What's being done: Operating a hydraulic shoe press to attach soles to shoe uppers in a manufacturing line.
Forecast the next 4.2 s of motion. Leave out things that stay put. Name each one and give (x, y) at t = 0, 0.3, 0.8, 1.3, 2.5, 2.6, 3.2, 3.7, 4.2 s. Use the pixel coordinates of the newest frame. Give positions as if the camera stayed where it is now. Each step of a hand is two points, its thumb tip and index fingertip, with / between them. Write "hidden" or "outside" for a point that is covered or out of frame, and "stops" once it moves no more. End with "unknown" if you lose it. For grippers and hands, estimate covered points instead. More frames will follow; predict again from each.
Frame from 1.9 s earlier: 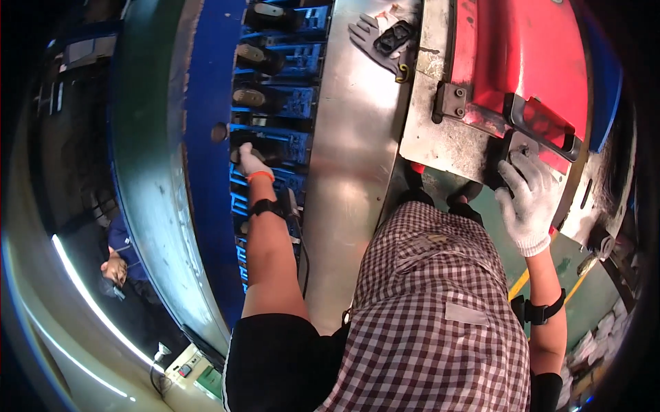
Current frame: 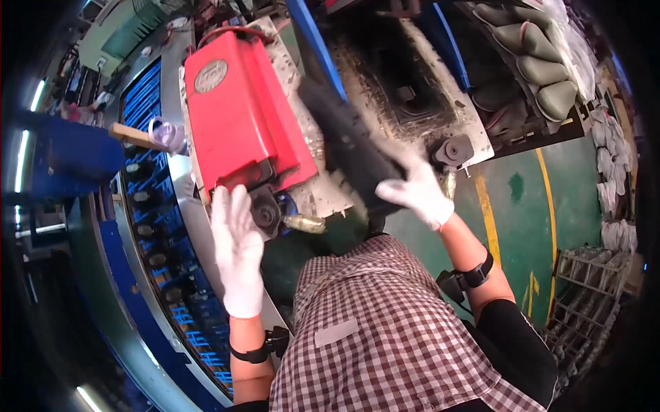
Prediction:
red press lid with white round label: hidden hidden outside outside (387, 58) stops
brass-colored press lever: (449, 183) (449, 183) (449, 183) (449, 183) (485, 170) (479, 154) hidden hidden hidden
black shoe with sole: (349, 144) (394, 56) (389, 54) (389, 58) hidden hidden hidden hidden hidden
left hand: (253, 234)/(225, 193) (276, 135)/(227, 84) unknown
right hand: (365, 199)/(361, 142) (398, 80)/(402, 51) (390, 88)/(389, 57) (389, 92)/(390, 59) (480, 162)/(470, 166) (478, 143)/(480, 139) (460, 133)/(462, 128) (461, 130)/(464, 127) (464, 128)/(469, 127)

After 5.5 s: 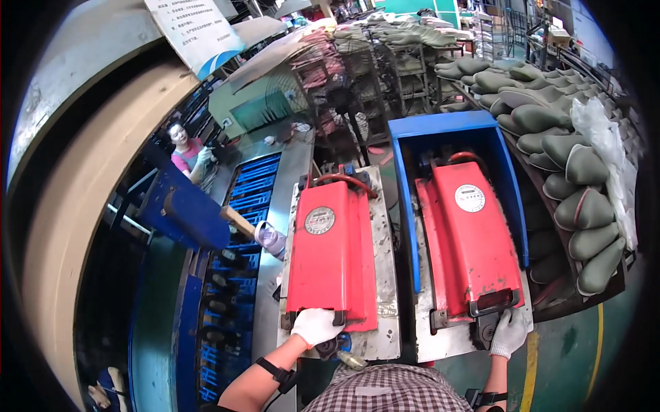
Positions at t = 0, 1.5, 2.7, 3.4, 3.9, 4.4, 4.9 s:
left hand: (345, 326)/(333, 323) (346, 323)/(336, 321) (345, 323)/(336, 322) (347, 323)/(340, 323) (347, 323)/(339, 322) (350, 318)/(341, 317) (350, 314)/(345, 314)
right hand: (509, 313)/(512, 312) (511, 310)/(514, 308) (512, 310)/(515, 309) (511, 305)/(521, 298) (513, 304)/(523, 291) (518, 301)/(524, 290) (375, 342)/(382, 334)

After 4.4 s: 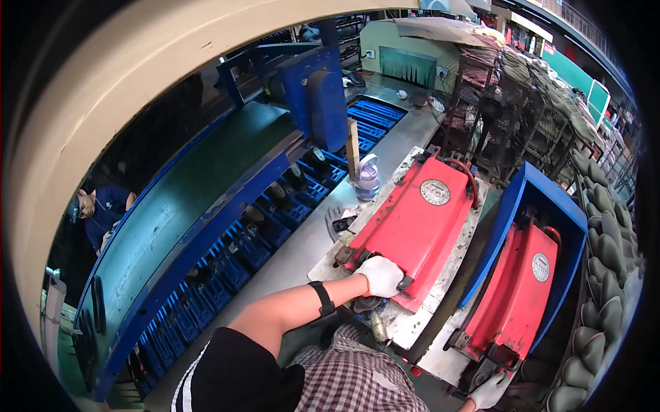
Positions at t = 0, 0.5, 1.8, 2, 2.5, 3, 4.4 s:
red press lid with gray round label: (418, 229) (415, 228) (427, 227) (439, 203) (424, 195) stops
brass-colored press lever: (378, 328) (379, 327) (338, 309) stops
black shoe with sole: hidden hidden (390, 252) (400, 238) (318, 233) (253, 233) (253, 227)
left hand: (396, 289)/(387, 283) (399, 286)/(392, 282) (443, 220)/(456, 197) (437, 200)/(449, 169) (313, 244)/(334, 246) (247, 228)/(249, 233) (220, 292)/(227, 289)
right hand: (506, 374)/(514, 369) (396, 323)/(403, 321) (387, 258)/(412, 249) (391, 247)/(413, 226) (333, 268)/(350, 250) (361, 288)/(367, 272) (369, 291)/(371, 286)

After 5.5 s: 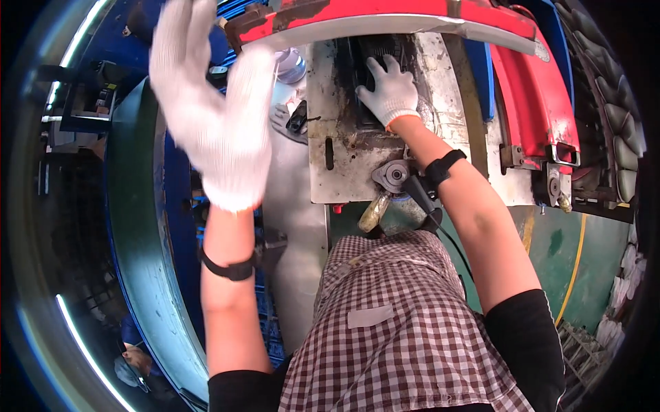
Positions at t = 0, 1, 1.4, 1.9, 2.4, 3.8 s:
red press lid with gray round label: (387, 15) (368, 58) (369, 61) (369, 61) (376, 78) (376, 78)
brass-colored press lever: (373, 213) (360, 222) (373, 245) (438, 209) stops
brass-colored press lever: (564, 202) (564, 202) (564, 202) (564, 208) (555, 210) (528, 215)
left hand: (259, 46)/(185, 1) (414, 146)/(409, 135) (412, 152)/(398, 143) (422, 148)/(391, 143) (516, 140)/(515, 126) (572, 120)/(580, 62)
right hand: (363, 90)/(371, 60) (380, 218)/(371, 211) (386, 203)/(374, 212) (538, 178)/(535, 172) (557, 185)/(556, 186) (548, 135)/(536, 120)

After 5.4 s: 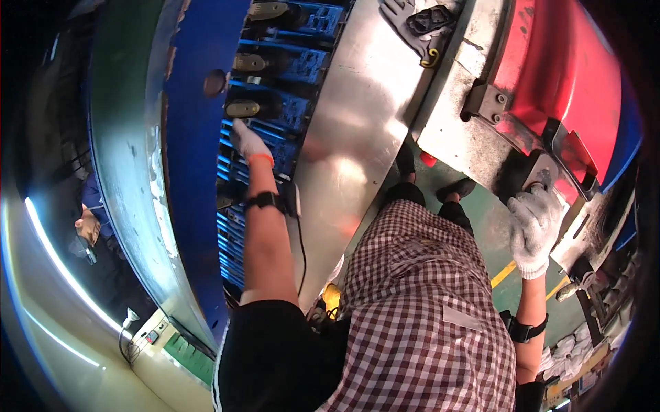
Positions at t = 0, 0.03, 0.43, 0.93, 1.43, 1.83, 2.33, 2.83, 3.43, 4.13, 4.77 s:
brass-colored press lever: (566, 291) (566, 291) (566, 291) (566, 291) (566, 291) (566, 291) (566, 291) (566, 291) (550, 291) (582, 300) hidden
black shoe with sole: (231, 193) (231, 193) (240, 193) (229, 200) (501, 128) (615, 217) (613, 186) (605, 178) hidden hidden hidden
left hand: (235, 120)/(235, 130) (233, 131)/(229, 142) (227, 186)/(236, 183) (226, 205)/(231, 197) (427, 223)/(439, 144) unknown
right hand: (517, 218)/(514, 203) (517, 218)/(515, 204) (523, 218)/(519, 204) (510, 215)/(510, 202) (509, 247)/(541, 166) (613, 232)/(623, 205) (601, 186)/(624, 176) (597, 180)/(612, 178) (546, 271)/(537, 258) (572, 274)/(578, 273) (581, 258)/(583, 258)

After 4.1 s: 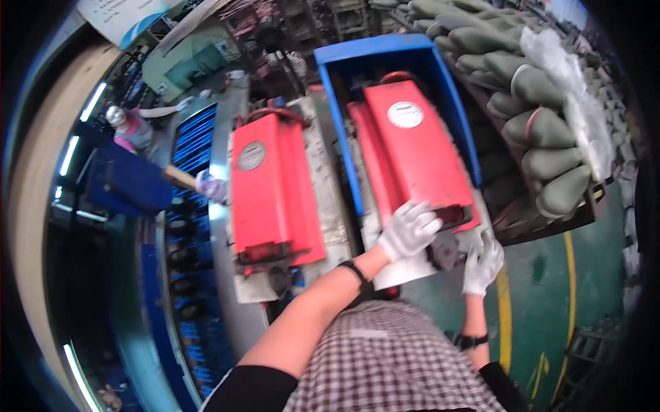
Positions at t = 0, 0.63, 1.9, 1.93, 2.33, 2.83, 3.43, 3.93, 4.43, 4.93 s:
left hand: (432, 236)/(440, 222) (286, 264)/(279, 256) (299, 261)/(282, 260) (299, 261)/(282, 260) (298, 260)/(285, 259) (299, 262)/(283, 259) (83, 171)/(70, 173) (298, 265)/(283, 258) stops
right hand: (475, 247)/(482, 239) (460, 235)/(463, 233) (465, 235)/(468, 233) (465, 235)/(468, 233) (465, 234)/(468, 231) (467, 232)/(470, 230) (465, 231)/(469, 228) (465, 232)/(469, 231) stops

